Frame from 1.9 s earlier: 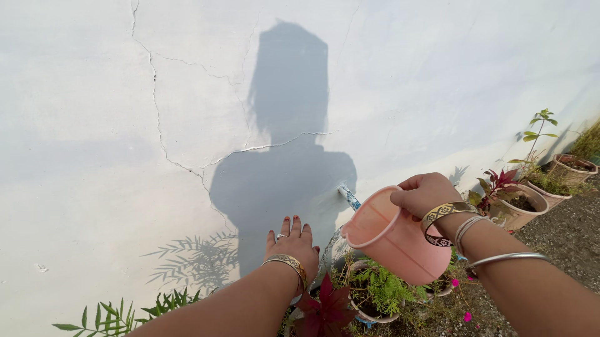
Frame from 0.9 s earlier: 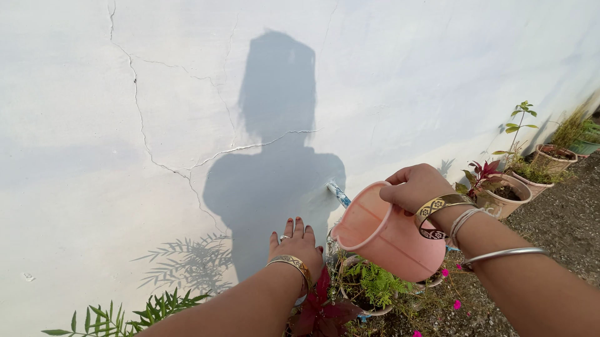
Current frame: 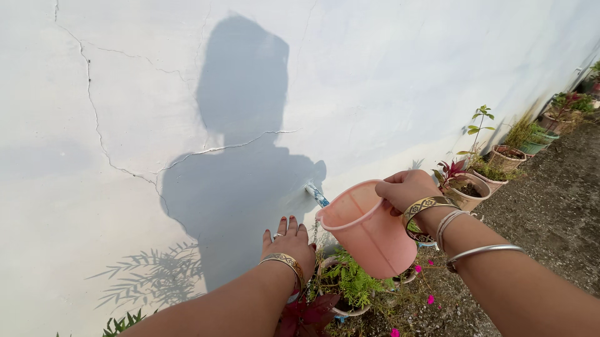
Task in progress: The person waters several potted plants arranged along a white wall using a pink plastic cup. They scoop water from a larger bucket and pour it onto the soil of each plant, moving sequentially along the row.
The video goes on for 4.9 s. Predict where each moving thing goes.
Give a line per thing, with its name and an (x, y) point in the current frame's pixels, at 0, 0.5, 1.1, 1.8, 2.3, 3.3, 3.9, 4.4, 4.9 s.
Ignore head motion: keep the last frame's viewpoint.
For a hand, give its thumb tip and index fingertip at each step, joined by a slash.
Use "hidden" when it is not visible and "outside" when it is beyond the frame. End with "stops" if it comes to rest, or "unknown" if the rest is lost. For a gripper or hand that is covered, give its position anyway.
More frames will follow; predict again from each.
pink plastic cup: (369, 229) (395, 225) (389, 201) (386, 203) (390, 198) (388, 199) (379, 210) (382, 219) (382, 218)
left hand: (309, 246)/(299, 225) (317, 225)/(305, 206) (328, 216)/(315, 201) (331, 217)/(319, 200) unknown
right hand: (379, 189)/(384, 192) (395, 185)/(400, 188) (378, 170)/(385, 167) (375, 174)/(380, 171) (378, 169)/(383, 166) (380, 168)/(384, 166) (366, 188)/(379, 172) (371, 200)/(381, 184) (371, 199)/(379, 183)

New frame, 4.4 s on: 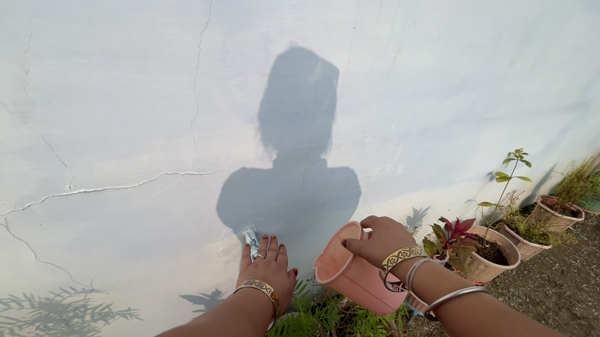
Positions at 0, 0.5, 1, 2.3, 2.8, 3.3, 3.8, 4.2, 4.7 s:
pink plastic cup: (360, 270) (359, 269) (357, 266) (398, 252) (401, 246) stops
right hand: (347, 246)/(365, 226) (346, 245)/(362, 226) (343, 244)/(360, 224) (387, 229)/(398, 212) (388, 227)/(396, 208) stops

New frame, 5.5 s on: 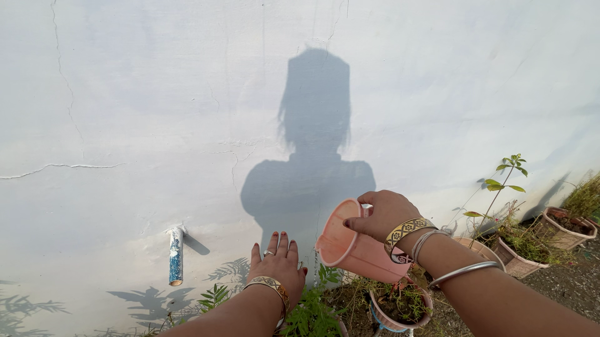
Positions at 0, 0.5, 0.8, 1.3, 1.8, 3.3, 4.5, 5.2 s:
pink plastic cup: (363, 243) (363, 243) (363, 243) (365, 242) (368, 242) (423, 213) (435, 203) (437, 200)
right hand: (348, 227)/(361, 205) (349, 226)/(361, 205) (350, 226)/(362, 205) (350, 226)/(363, 204) (352, 225)/(365, 203) (414, 188)/(429, 176) (418, 186)/(431, 168) (420, 185)/(432, 165)

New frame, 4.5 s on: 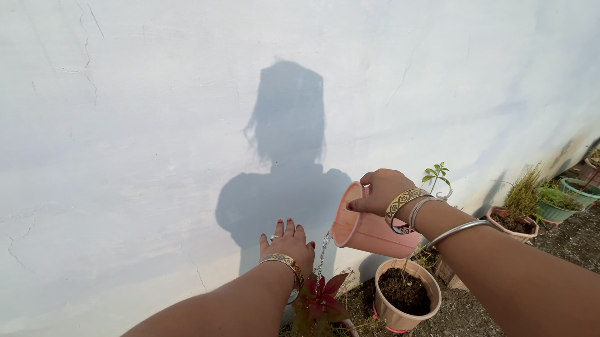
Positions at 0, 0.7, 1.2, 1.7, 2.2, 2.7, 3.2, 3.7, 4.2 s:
pink plastic cup: (373, 225) (374, 221) (374, 220) (374, 219) (373, 217) (368, 214) (367, 215) (369, 217) (375, 212)
right hand: (351, 208)/(365, 186) (353, 207)/(365, 182) (352, 207)/(365, 182) (353, 207)/(365, 183) (352, 207)/(364, 182) (348, 208)/(359, 179) (348, 210)/(357, 184) (358, 205)/(356, 181) (367, 197)/(362, 176)

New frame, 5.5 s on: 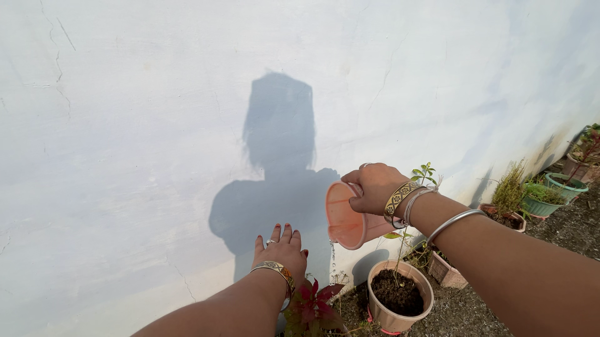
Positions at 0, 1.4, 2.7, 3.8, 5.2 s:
pink plastic cup: (362, 215) (359, 222) (360, 230) outside hidden
right hand: (357, 204)/(347, 182) (352, 213)/(341, 193) (349, 239)/(339, 219) outside/(123, 300) unknown

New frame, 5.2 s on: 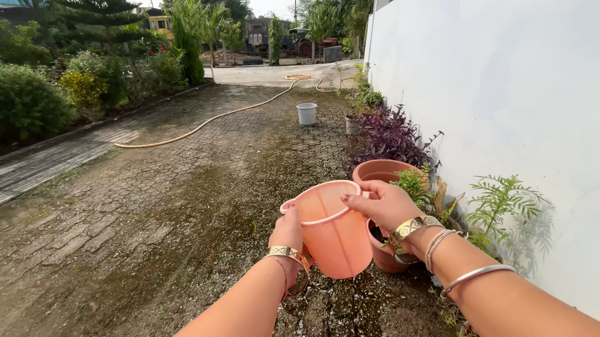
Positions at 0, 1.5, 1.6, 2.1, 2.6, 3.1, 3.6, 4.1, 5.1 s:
pink plastic cup: (330, 227) (292, 124) (294, 122) (281, 108) (273, 100) (269, 102) (269, 104) (274, 108) (288, 163)
left hand: (291, 207)/(300, 213) (277, 116)/(275, 119) (279, 113)/(277, 117) (269, 100)/(268, 105) (263, 91)/(264, 95) (260, 92)/(259, 94) (260, 96)/(262, 99) (266, 103)/(267, 106) (281, 160)/(281, 163)
right hand: (346, 198)/(354, 194) (304, 119)/(313, 122) (306, 116)/(314, 122) (292, 98)/(296, 104) (281, 94)/(288, 102) (276, 95)/(282, 101) (274, 98)/(280, 104) (278, 108)/(285, 111) (296, 161)/(298, 165)

